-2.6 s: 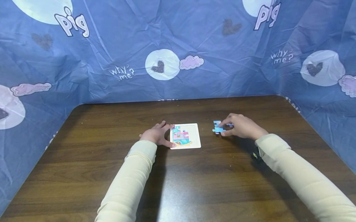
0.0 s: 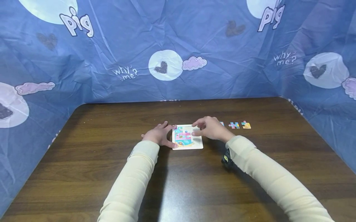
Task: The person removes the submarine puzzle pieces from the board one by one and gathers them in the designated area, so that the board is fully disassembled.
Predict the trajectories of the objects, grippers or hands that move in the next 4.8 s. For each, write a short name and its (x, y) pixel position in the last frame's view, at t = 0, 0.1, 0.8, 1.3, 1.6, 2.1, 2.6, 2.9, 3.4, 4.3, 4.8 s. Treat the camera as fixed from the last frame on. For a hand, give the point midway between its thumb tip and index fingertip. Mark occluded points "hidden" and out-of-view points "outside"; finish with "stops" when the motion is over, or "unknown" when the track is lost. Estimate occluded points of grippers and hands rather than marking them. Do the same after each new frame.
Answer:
pink puzzle piece: (187, 136) (187, 136) (187, 135) (187, 134) (187, 134) (187, 134) (189, 131) (197, 129) (216, 126) (238, 134) (238, 136)
right hand: (190, 129) (189, 130) (185, 136) (185, 135) (186, 135) (186, 134) (188, 130) (195, 130) (214, 127) (235, 134) (235, 136)

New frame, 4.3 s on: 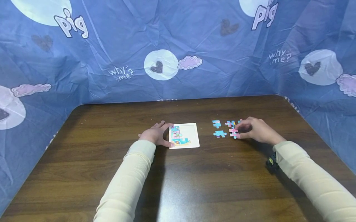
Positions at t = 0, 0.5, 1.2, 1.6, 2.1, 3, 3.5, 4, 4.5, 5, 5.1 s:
right hand: (231, 132) (231, 134) (219, 129) (206, 130) (191, 133) (179, 136) (181, 137) (184, 141) stops

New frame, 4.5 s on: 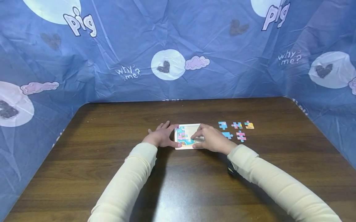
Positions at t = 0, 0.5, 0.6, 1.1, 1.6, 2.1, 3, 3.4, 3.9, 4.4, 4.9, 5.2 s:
teal and yellow puzzle piece: (190, 142) (190, 142) (190, 142) (191, 140) (192, 140) (195, 135) (224, 129) (237, 130) (251, 133) (254, 135) stops
right hand: (189, 142) (190, 142) (190, 142) (190, 142) (190, 141) (196, 135) (222, 129) (234, 129) (247, 132) (250, 135) stops

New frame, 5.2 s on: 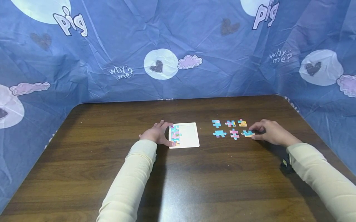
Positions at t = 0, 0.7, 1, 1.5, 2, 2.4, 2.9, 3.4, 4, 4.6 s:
right hand: (245, 133) (234, 124) (221, 122) (200, 122) (183, 124) (177, 129) (174, 131) (176, 132) (177, 130) (180, 131)

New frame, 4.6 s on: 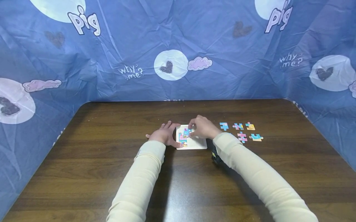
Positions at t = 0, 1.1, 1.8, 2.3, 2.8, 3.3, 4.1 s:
blue and pink corner puzzle piece: (187, 132) (197, 131) (215, 131) (228, 137) (230, 146) stops
right hand: (188, 132) (196, 131) (214, 131) (226, 136) (228, 145) (227, 147) (219, 137)

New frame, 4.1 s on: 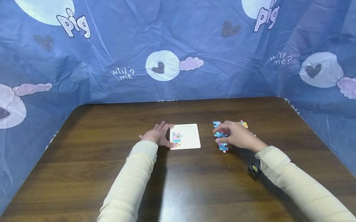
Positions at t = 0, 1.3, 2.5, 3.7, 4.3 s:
right hand: (212, 135) (177, 133) (178, 135) (182, 133) (182, 133)

